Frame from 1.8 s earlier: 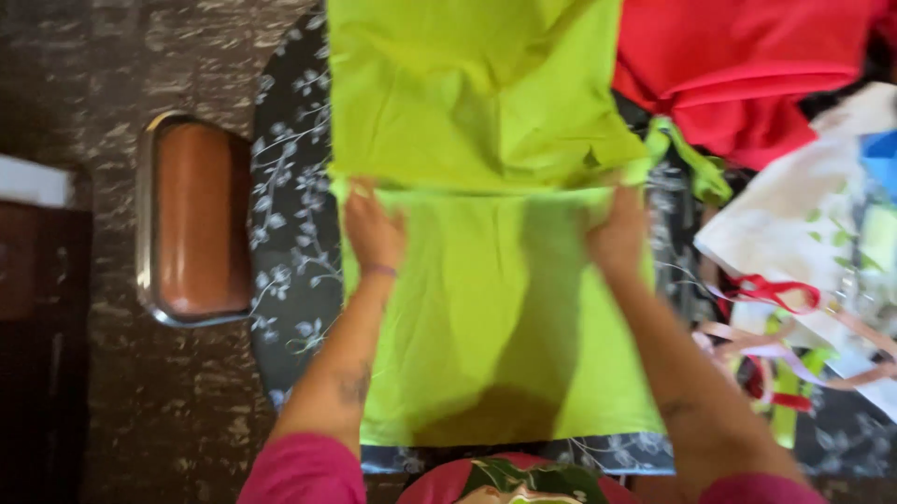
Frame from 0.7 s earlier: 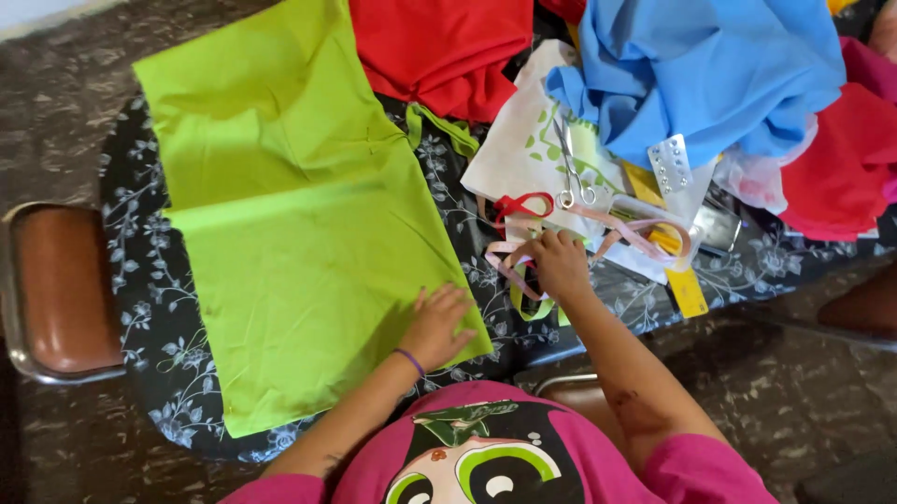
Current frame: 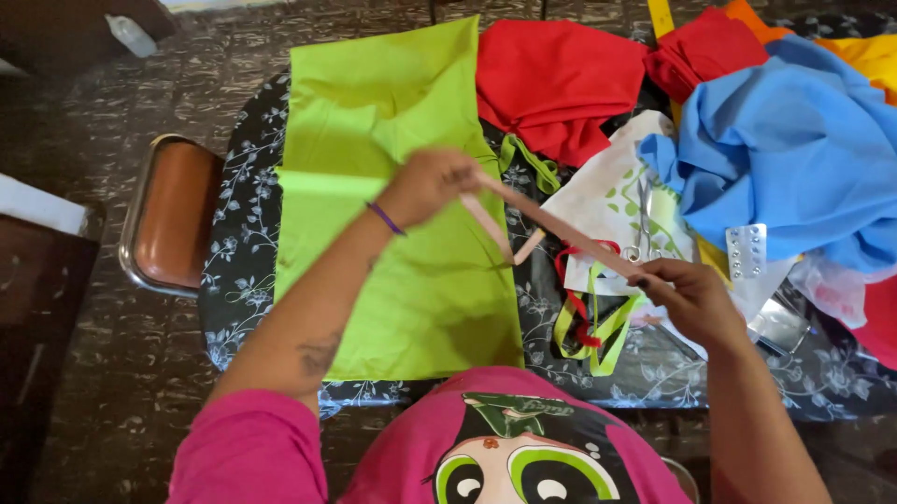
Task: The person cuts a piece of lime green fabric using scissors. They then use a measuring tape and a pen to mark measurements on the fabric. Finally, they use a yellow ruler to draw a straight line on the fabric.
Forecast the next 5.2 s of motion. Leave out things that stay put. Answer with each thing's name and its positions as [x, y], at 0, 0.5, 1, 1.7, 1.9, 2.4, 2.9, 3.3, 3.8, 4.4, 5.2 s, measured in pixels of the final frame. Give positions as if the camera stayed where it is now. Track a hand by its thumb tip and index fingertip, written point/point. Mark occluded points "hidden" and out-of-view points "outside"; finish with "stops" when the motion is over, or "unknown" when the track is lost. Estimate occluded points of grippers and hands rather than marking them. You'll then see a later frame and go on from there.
pink measuring tape: [540, 221] [449, 214] [480, 233] [404, 211] [403, 221] [410, 223] [413, 220] [414, 221] [413, 222] [417, 219] [423, 193]
left hand: [481, 180]/[474, 186] [353, 135]/[333, 104] [456, 233]/[461, 234] [527, 314]/[511, 310] [497, 295]/[491, 292] [504, 317]/[498, 310] [499, 300]/[505, 309] [506, 323]/[512, 320] [508, 317]/[509, 310] [495, 250]/[501, 249] [504, 207]/[499, 200]
right hand: [642, 278]/[631, 281] [533, 307]/[530, 313] [595, 293]/[584, 288] [519, 307]/[509, 302] [529, 329]/[521, 325] [519, 370]/[516, 370] [528, 363]/[529, 364] [531, 372]/[535, 370] [521, 376]/[517, 384] [519, 377]/[516, 387] [521, 370]/[517, 383]

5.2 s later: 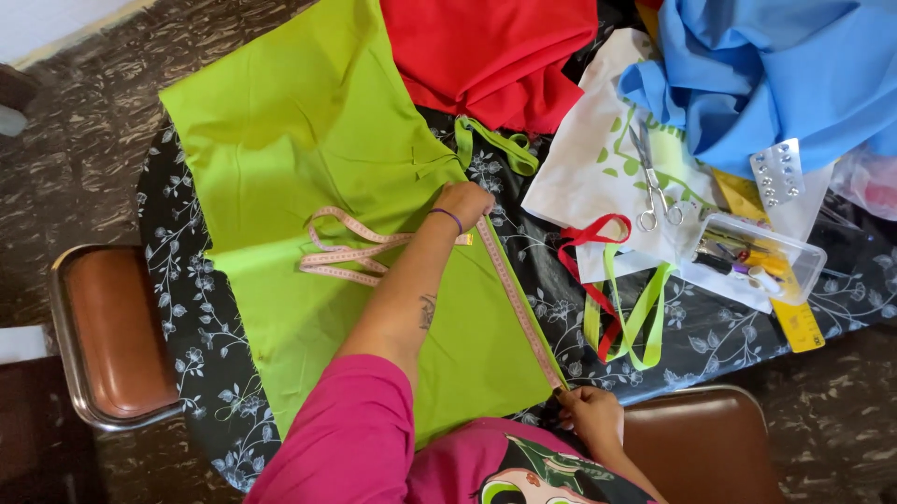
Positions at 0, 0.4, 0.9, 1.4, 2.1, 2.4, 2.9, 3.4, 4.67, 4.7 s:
left hand: [480, 209]/[473, 205] [481, 204]/[474, 203] [473, 196]/[472, 195] [467, 199]/[475, 199] [492, 222]/[481, 201] [491, 230]/[480, 199] stops
right hand: [560, 392]/[561, 409] [558, 388]/[562, 408] [558, 388]/[563, 409] [559, 390]/[561, 409] [563, 393]/[562, 410] [562, 389]/[565, 409] [732, 262]/[730, 260] [748, 281]/[745, 277] [517, 197]/[528, 200] [519, 197]/[529, 201]

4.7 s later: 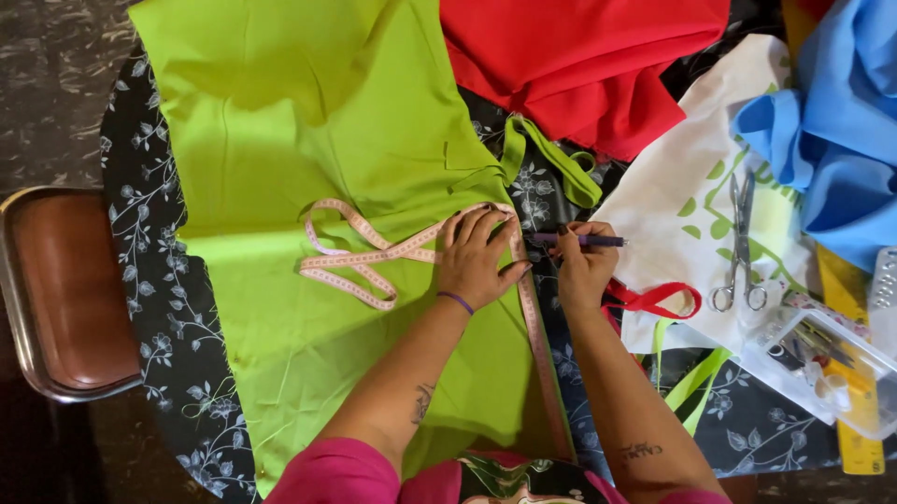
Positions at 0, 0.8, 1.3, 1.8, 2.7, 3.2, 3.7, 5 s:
pink measuring tape: [399, 251] [395, 250] [396, 249] [396, 249] [406, 251] [411, 245] [408, 249] [291, 278]
purple pen: [577, 241] [588, 239] [557, 246] [554, 245] [571, 433] [548, 420] [535, 432] [486, 466]
left hand: [525, 263]/[514, 220] [526, 261]/[513, 218] [529, 261]/[510, 217] [528, 261]/[509, 215] [520, 273]/[527, 235] [531, 367]/[544, 367] [511, 413]/[511, 397] [150, 27]/[172, 53]
right hand: [565, 225]/[576, 232] [572, 223]/[586, 231] [542, 230]/[554, 241] [538, 228]/[550, 239] [553, 433]/[574, 449] [543, 430]/[561, 415] [520, 444]/[531, 448] [463, 471]/[463, 475]

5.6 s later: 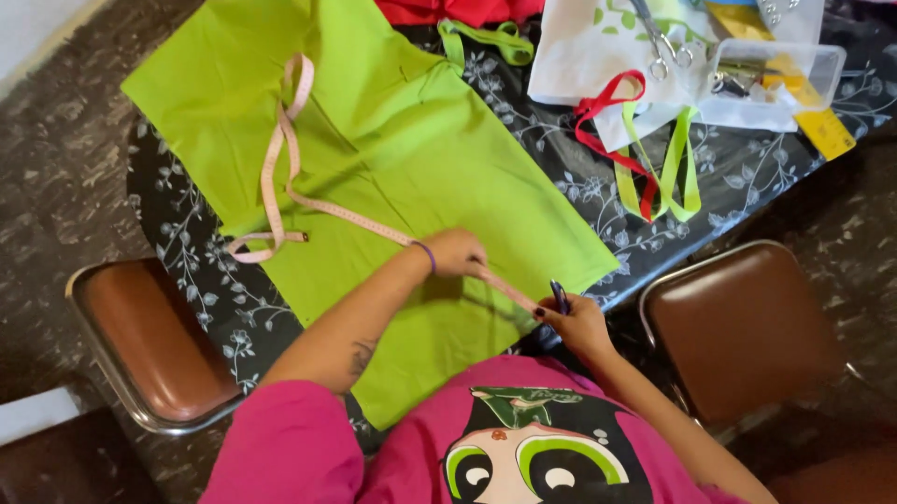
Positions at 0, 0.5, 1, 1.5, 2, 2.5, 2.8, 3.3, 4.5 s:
pink measuring tape: [315, 204] [320, 207] [319, 205] [322, 188] [321, 160] [339, 141] [339, 126] [342, 124] [335, 134]
purple pen: [561, 297] [546, 300] [542, 304] [547, 308] [549, 308] [547, 306] [544, 308] [537, 240] [444, 185]
left hand: [489, 276]/[485, 271] [485, 277]/[479, 270] [487, 272]/[483, 266] [438, 210]/[436, 207] [397, 150]/[397, 152] [394, 140]/[398, 159] [426, 187]/[405, 154] [430, 190]/[403, 151] [433, 195]/[403, 154]
right hand: [539, 314]/[540, 306] [534, 321]/[541, 319] [536, 323]/[545, 323] [540, 326]/[552, 325] [537, 322]/[554, 326] [535, 320]/[551, 322] [528, 321]/[544, 320] [516, 240]/[523, 267] [429, 176]/[428, 170]

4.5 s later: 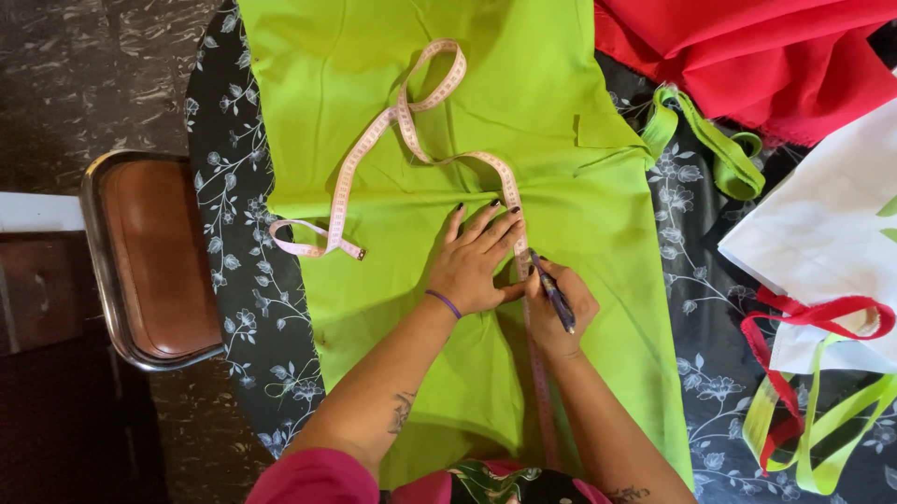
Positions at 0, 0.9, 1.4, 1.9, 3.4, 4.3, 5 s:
pink measuring tape: [455, 158] [453, 158] [467, 160] [502, 167] [331, 260] [334, 221] [336, 210]
purple pen: [552, 291] [536, 298] [576, 379] [571, 415] [467, 481] [472, 484] outside
left hand: [531, 290]/[523, 223] [519, 283]/[524, 224] [532, 292]/[525, 224] [508, 356]/[535, 336] [402, 393]/[399, 381] [390, 269]/[396, 269] [405, 246]/[377, 261]
right hand: [539, 268]/[543, 263] [513, 274]/[519, 273] [573, 387]/[577, 378] [543, 442]/[569, 437] [437, 480]/[444, 482] [444, 480]/[448, 502] [443, 492]/outside

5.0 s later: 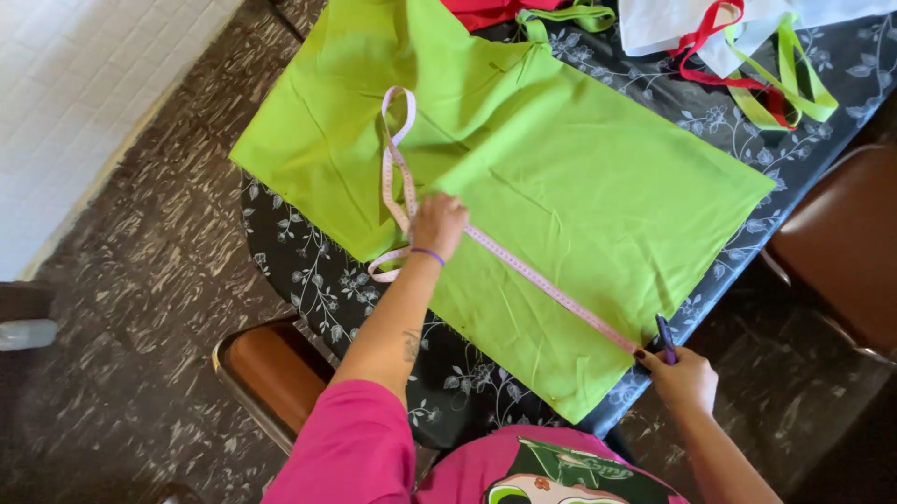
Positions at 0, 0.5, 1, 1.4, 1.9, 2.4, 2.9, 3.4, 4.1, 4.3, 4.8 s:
pink measuring tape: [404, 217] [422, 223] [409, 220] [409, 223] [407, 227] [407, 229] [409, 225] [415, 222] [403, 242] [388, 268] [336, 254]
purple pen: [666, 340] [655, 339] [522, 232] [505, 241] [501, 246] [488, 244] [545, 248] [641, 316] [638, 345] [624, 363] [621, 376]
left hand: [461, 204]/[453, 226] [479, 283]/[480, 241] [473, 288]/[474, 254] [472, 284]/[476, 241] [472, 284]/[475, 243] [473, 286]/[475, 244] [470, 286]/[474, 246] [470, 275]/[472, 236] [385, 232]/[386, 238] [341, 237]/[337, 246] [56, 91]/[69, 104]
right hand: [639, 352]/[656, 372] [636, 357]/[655, 375] [494, 228]/[498, 225] [479, 234]/[482, 231] [474, 237]/[477, 236] [459, 235]/[467, 236] [525, 235]/[525, 250] [622, 341]/[638, 322] [623, 368]/[632, 370] [609, 389]/[614, 390] [604, 400]/[608, 400]

